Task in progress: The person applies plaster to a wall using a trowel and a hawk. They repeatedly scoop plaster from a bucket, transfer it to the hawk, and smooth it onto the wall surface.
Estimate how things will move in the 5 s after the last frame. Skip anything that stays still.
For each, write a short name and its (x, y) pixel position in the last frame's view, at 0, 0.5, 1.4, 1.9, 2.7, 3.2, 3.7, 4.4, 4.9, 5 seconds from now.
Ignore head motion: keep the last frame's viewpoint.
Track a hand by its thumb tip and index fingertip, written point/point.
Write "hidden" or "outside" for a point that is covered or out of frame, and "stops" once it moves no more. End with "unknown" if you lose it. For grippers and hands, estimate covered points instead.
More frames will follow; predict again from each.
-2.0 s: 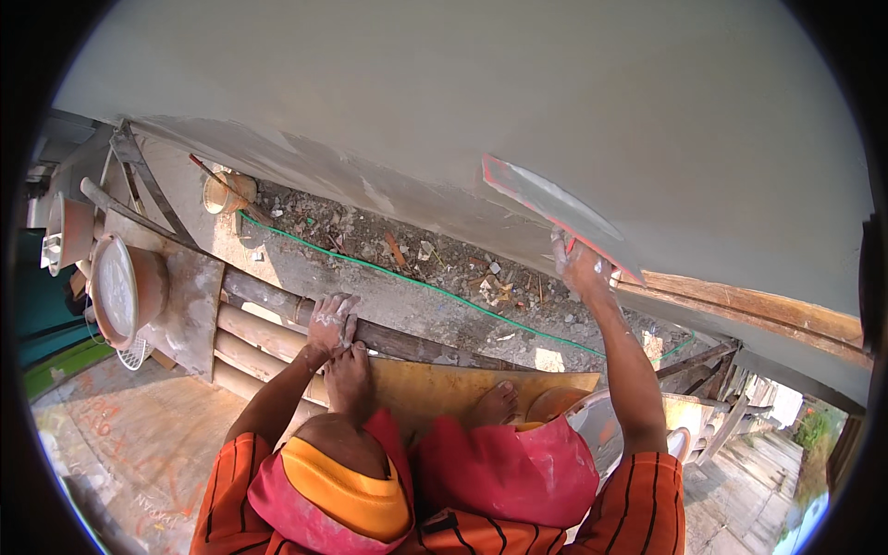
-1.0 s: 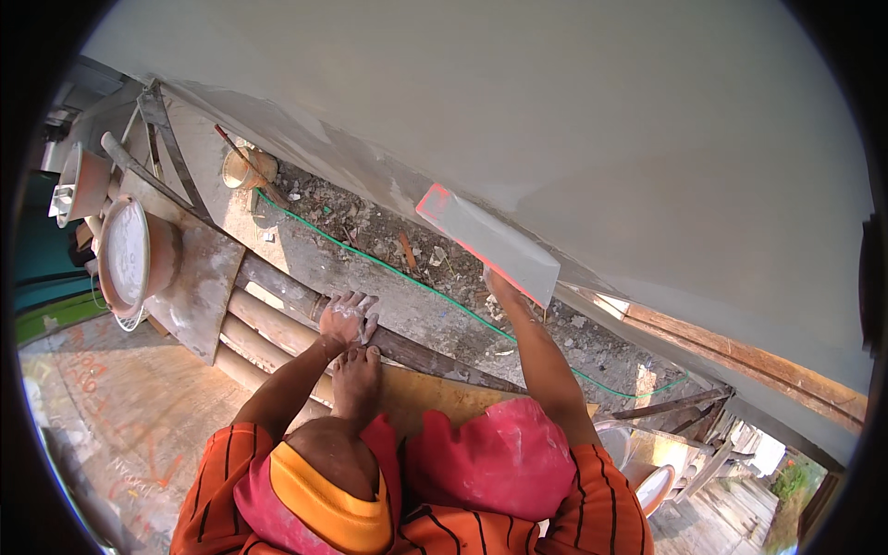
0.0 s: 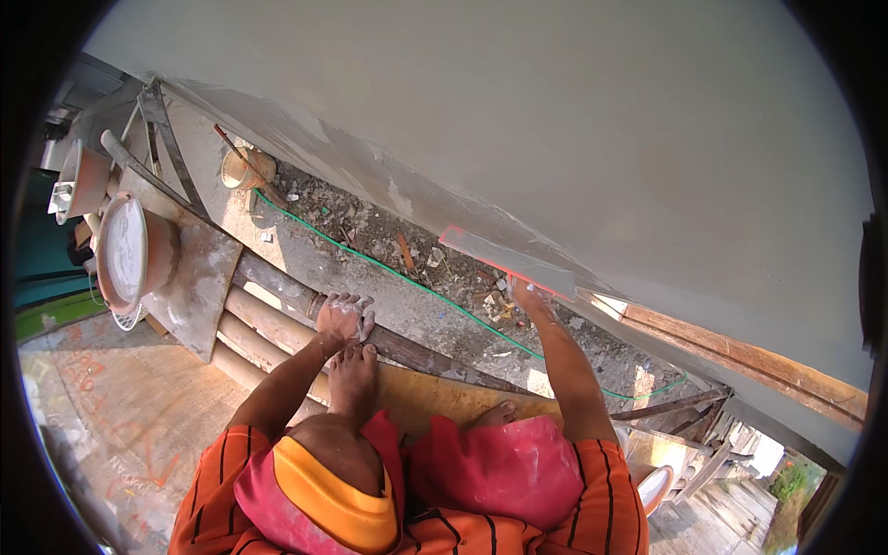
large orange rectangular plastering trowel: (509, 262) (611, 221) (459, 242) (651, 80) (853, 246) (440, 134) (554, 257) (564, 207) hidden (606, 212)
left hand: (364, 319)/(363, 306) (361, 319)/(355, 316) (355, 325)/(349, 323) stops
right hand: (508, 265)/(513, 261) (606, 264)/(615, 261) (463, 255)/(475, 245) (611, 190)/(616, 181) (858, 275)/(833, 285) (460, 184)/(487, 221) (541, 273)/(565, 267) (557, 247)/(573, 237) (795, 304)/(803, 298) (599, 275)/(619, 244)

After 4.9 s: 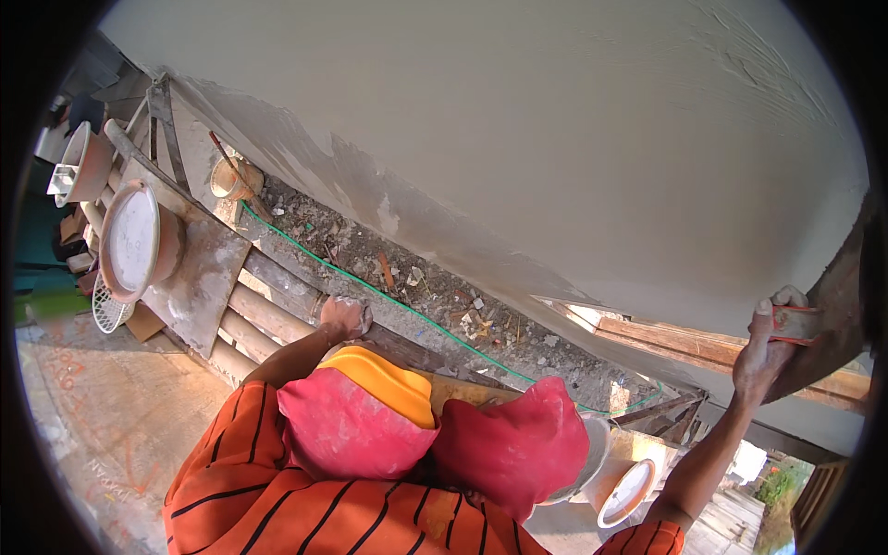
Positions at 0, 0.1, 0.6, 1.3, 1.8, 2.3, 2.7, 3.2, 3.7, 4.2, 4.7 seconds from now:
large orange rectangular plastering trowel: (830, 305) (604, 228) (448, 220) hidden (657, 294) (552, 297) (664, 286) hidden (838, 340) (804, 238) hidden
left hand: (366, 317)/(360, 313) (361, 322)/(354, 318) (366, 325)/(362, 320) (369, 314)/(360, 315) (364, 317)/(360, 310) (357, 334)/(359, 329) (385, 302)/(389, 296) (629, 377)/(647, 365) (572, 385)/(579, 380) (621, 409)/(632, 402) (583, 349)/(594, 344)
right hand: (756, 299)/(764, 296) (595, 277)/(612, 254) (446, 236)/(455, 223) unknown

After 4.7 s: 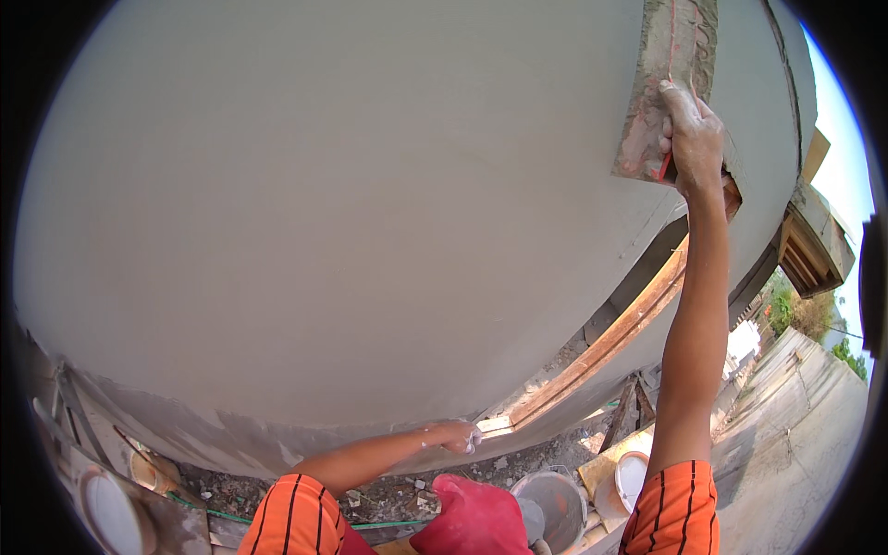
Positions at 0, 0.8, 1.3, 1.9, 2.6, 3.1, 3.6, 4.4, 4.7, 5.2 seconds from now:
large orange rectangular plastering trowel: (669, 83) (458, 266) (677, 18) (410, 347) outside (370, 329) (612, 127) (496, 368) (635, 209) (694, 179)
left hand: (469, 452)/(477, 443) (437, 445)/(442, 436) (449, 446)/(450, 441) (451, 441)/(453, 436) (442, 442)/(442, 437) (446, 450)/(452, 444) (432, 474)/(435, 469) (434, 503)/(441, 499) (433, 497)/(439, 495) (448, 492)/(453, 485)
right hand: (654, 88)/(655, 107) (479, 277)/(493, 262) (678, 9)/(692, 19) (430, 362)/(415, 342) outside (397, 347)/(385, 325) (613, 149)/(635, 130) (504, 378)/(502, 369) (640, 235)/(656, 219) (708, 150)/(717, 143)

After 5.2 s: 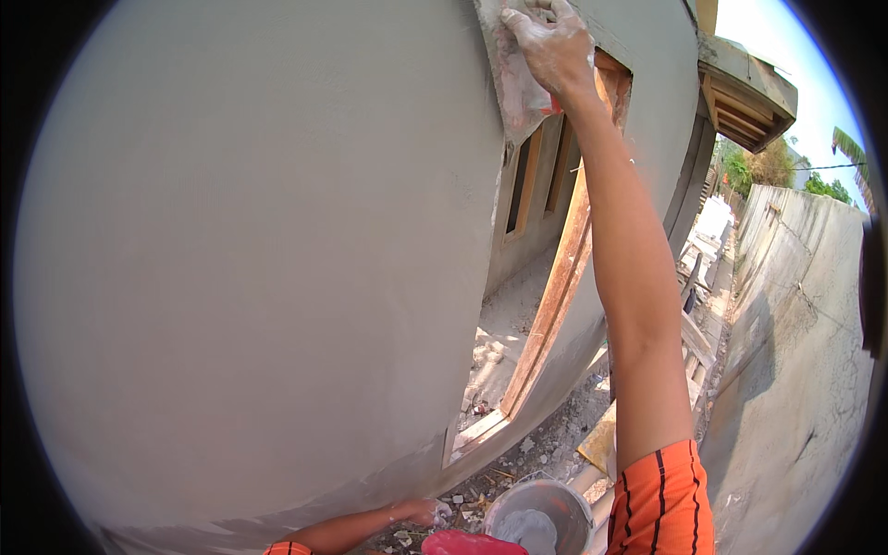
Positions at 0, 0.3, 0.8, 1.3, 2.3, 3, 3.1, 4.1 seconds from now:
large orange rectangular plastering trowel: (519, 62) (566, 43) (422, 403) (443, 456) (509, 480) (558, 483) (559, 480) (581, 500)
small wooden-handled scooping trowel: (543, 554) (543, 554) (543, 554) (543, 554) outside (584, 540) (585, 534) (588, 549)
orange bucket of grey plaster: (538, 522) (538, 522) (538, 522) (538, 522) (536, 527) (545, 530) (546, 527) (543, 542)
left hand: (443, 525)/(449, 514) (437, 522)/(443, 514) outside (435, 488)/(449, 489) (501, 493)/(511, 496) (554, 489)/(555, 494) (556, 487)/(556, 493) (581, 507)/(579, 502)
right hand: (510, 12)/(529, 0) outside (432, 407)/(421, 405) (442, 470)/(430, 461) outside (593, 548)/(598, 534) (593, 545)/(601, 529) (588, 545)/(589, 533)

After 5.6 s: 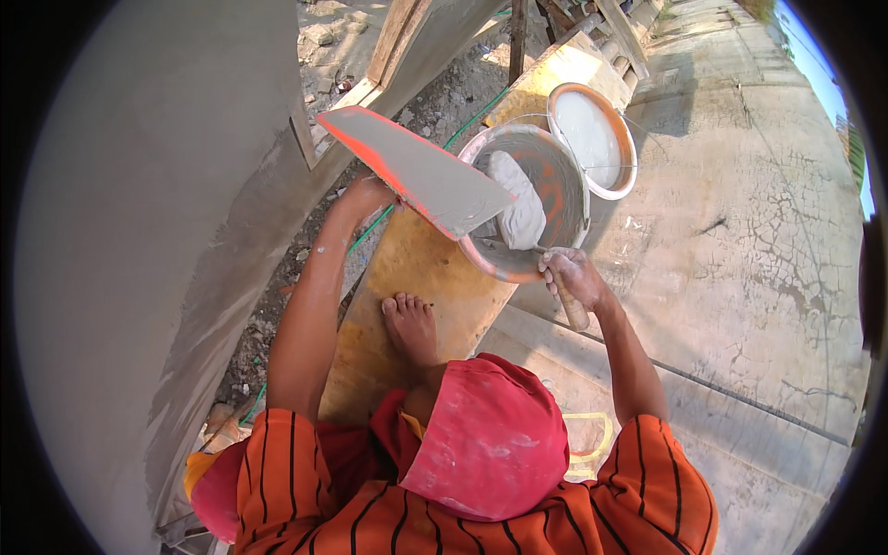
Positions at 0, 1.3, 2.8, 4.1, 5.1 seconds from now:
large orange rectangular plastering trowel: (416, 171) (500, 203) (484, 184) (388, 143) (161, 88)
small wooden-handled scooping trowel: (541, 250) (555, 234) (542, 285) (518, 243) (518, 243)
left hand: (408, 185)/(409, 176) (483, 223)/(483, 204) (474, 204)/(466, 174) (311, 195)/(310, 165) (205, 489)/(200, 473)
right hand: (552, 261)/(547, 273) (553, 315)/(543, 273) (559, 276)/(561, 249) (411, 164)/(375, 162) (150, 139)/(168, 121)

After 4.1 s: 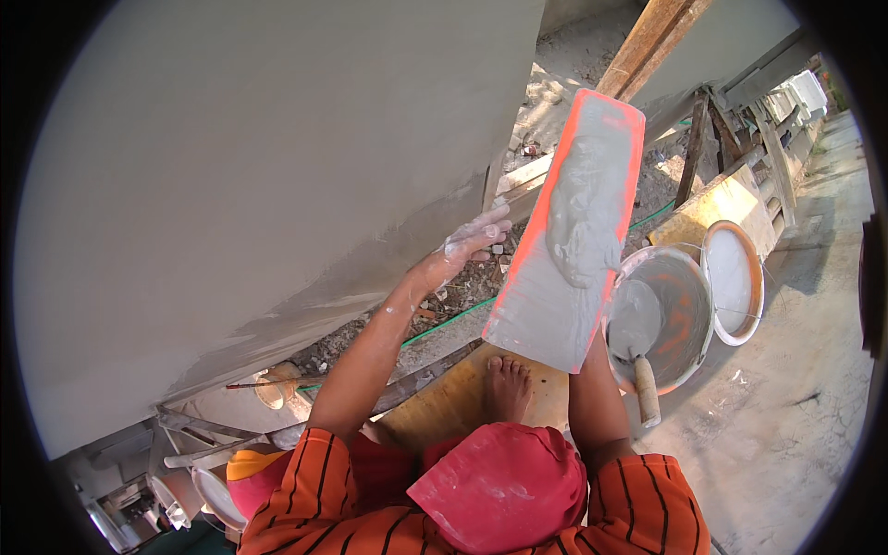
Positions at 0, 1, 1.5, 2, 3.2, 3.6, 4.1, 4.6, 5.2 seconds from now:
large orange rectangular plastering trowel: (572, 229) (408, 91) (437, 212) (280, 110) (362, 120) (430, 183) (434, 107) (423, 26) (446, 177)
left hand: (501, 245)/(505, 218) (253, 411)/(256, 398) (242, 390)/(249, 377) (249, 385)/(261, 365) (259, 373)/(273, 359) (258, 364)/(271, 350) (257, 367)/(272, 352) (262, 361)/(276, 344) (254, 373)/(269, 358)
right hand: (584, 255)/(556, 240) (388, 128)/(404, 121) (440, 215)/(434, 204) (287, 184)/(311, 152) (352, 169)/(368, 157) (417, 200)/(398, 194) (431, 130)/(427, 122) (383, 67)/(423, 49) (456, 183)/(457, 175)

